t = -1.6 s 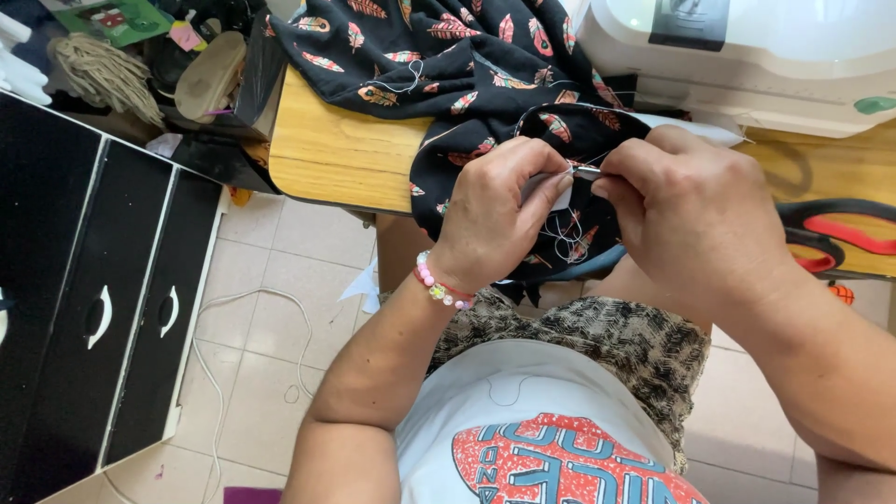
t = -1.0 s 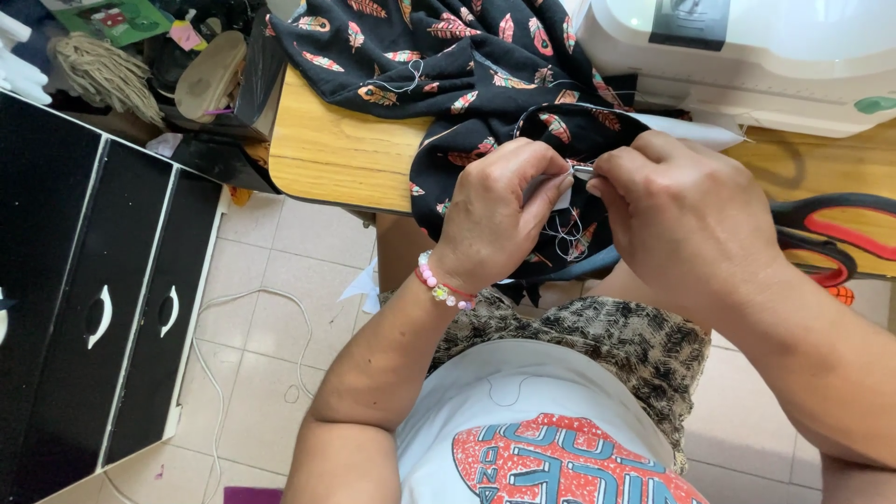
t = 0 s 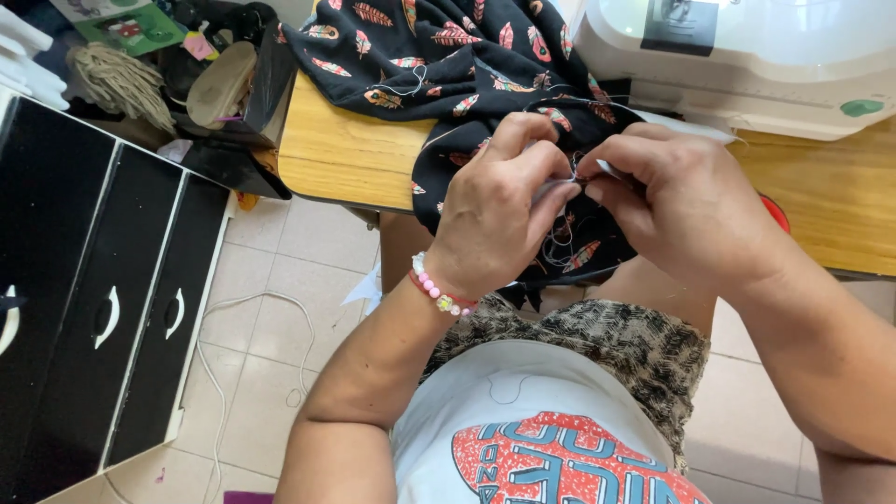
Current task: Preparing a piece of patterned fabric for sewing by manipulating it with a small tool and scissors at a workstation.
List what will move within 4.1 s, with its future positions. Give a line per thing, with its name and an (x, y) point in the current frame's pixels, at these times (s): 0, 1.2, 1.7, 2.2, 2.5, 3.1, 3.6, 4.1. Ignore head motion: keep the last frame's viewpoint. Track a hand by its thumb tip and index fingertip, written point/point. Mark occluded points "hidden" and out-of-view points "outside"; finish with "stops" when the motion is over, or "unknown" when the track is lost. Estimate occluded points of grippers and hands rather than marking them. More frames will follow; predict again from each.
red and black handled scissors: (770, 213) (794, 226) (789, 226) (796, 227) (777, 218) (778, 213) (811, 223) (814, 233)
right hand: (596, 183)/(585, 177) (611, 185)/(608, 178) (607, 186)/(599, 178) (630, 190)/(615, 176) (589, 189)/(589, 171) (599, 187)/(587, 184) (625, 174)/(685, 45) (623, 185)/(602, 153)

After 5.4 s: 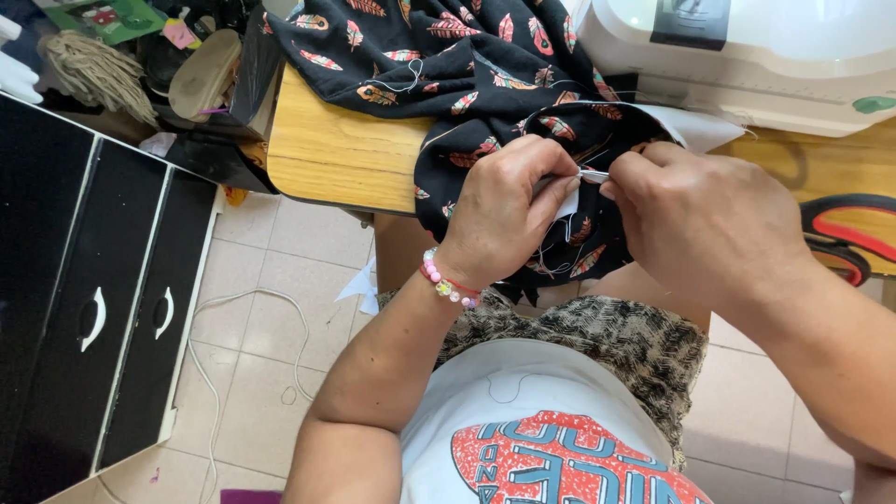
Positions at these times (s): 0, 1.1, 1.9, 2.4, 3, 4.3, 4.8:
red and black handled scissors: (818, 232) (632, 155) (833, 246) (829, 249) (825, 246) (644, 147) (633, 168)
right hand: (619, 181)/(646, 199) (619, 174)/(607, 172) (638, 197)/(626, 178) (631, 197)/(625, 181) (628, 191)/(617, 175) (626, 173)/(625, 172) (609, 189)/(595, 173)

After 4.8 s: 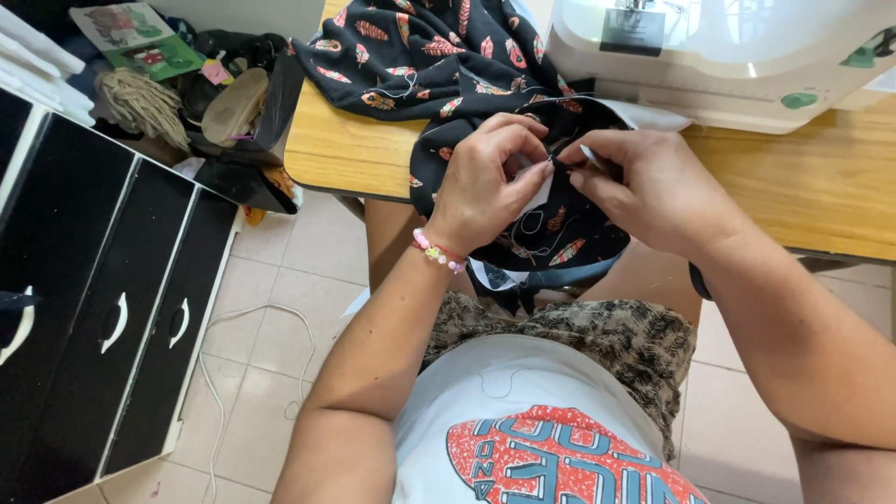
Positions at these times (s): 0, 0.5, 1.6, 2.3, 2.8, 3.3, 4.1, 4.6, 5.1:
black feather-print fabric: (482, 109) (482, 108) (481, 108) (479, 110) (466, 94) (457, 78) (460, 82) (454, 87) (454, 88)
red and black handled scissors: (594, 157) (597, 156) (599, 148) (734, 230) (719, 200) (584, 108) (724, 142) (714, 135) (712, 139)
left hand: (546, 162)/(540, 162) (542, 162)/(544, 163) (547, 161)/(547, 157) (546, 161)/(547, 157) (540, 153)/(539, 152) (521, 129)/(522, 128) (526, 129)/(524, 134) stops
right hand: (574, 175)/(563, 163) (579, 177)/(566, 170) (580, 164)/(583, 161) (581, 165)/(582, 158) (562, 147)/(571, 140) (592, 122)/(561, 66) (559, 148)/(569, 145) (555, 147)/(564, 144) (562, 148)/(569, 150)

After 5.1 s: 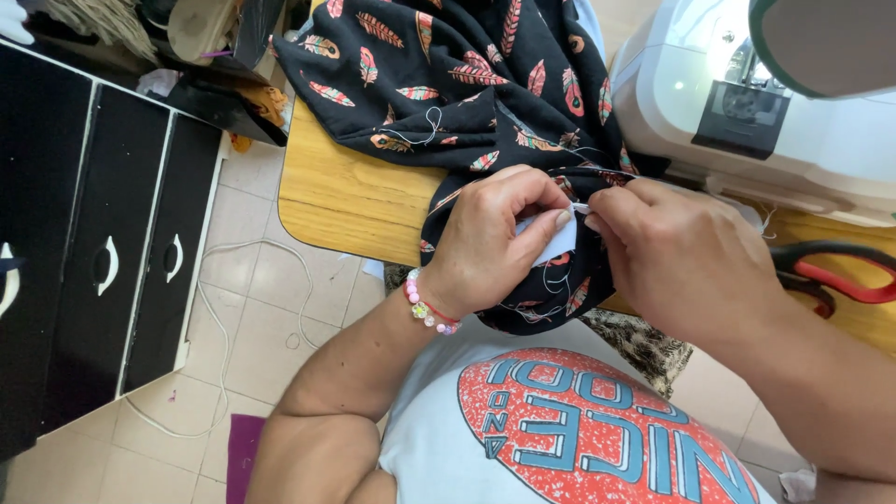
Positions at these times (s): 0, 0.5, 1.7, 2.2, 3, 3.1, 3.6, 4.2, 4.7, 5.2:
red and black handled scissors: (795, 272) (630, 222) (823, 268) (816, 271) (815, 283) (812, 282) (643, 215) (645, 225) (667, 194) (834, 286)
left hand: (563, 212)/(559, 218) (549, 221)/(555, 220) (565, 211)/(561, 219) (569, 213)/(560, 225) (572, 217)/(567, 227) (572, 218)/(567, 229) (570, 219)/(573, 222) (585, 223)/(570, 219) (579, 213)/(571, 221) (576, 212)/(569, 221)
right hand: (607, 221)/(615, 223) (588, 237)/(610, 236) (618, 232)/(605, 208) (611, 230)/(604, 208) (611, 227)/(614, 219) (609, 228)/(612, 220) (600, 233)/(603, 199) (612, 225)/(600, 207) (637, 226)/(648, 153) (622, 234)/(625, 225)

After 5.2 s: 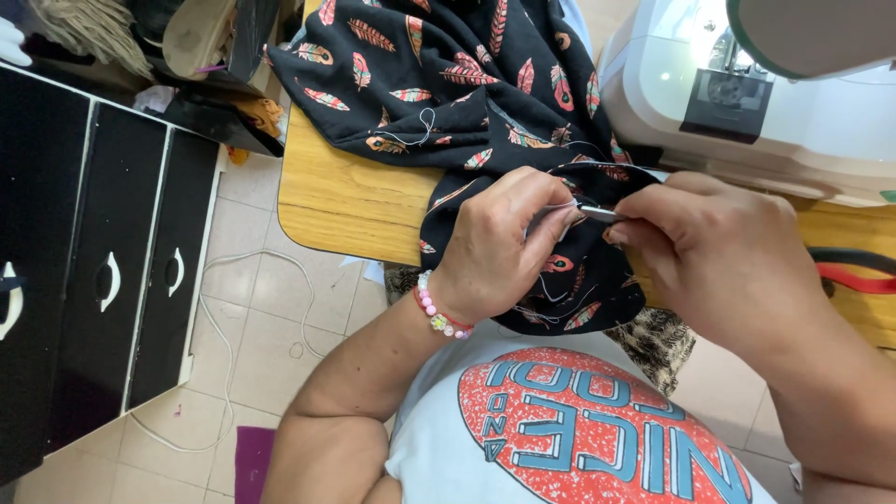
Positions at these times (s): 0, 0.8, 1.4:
red and black handled scissors: (826, 267) (818, 273) (641, 214)

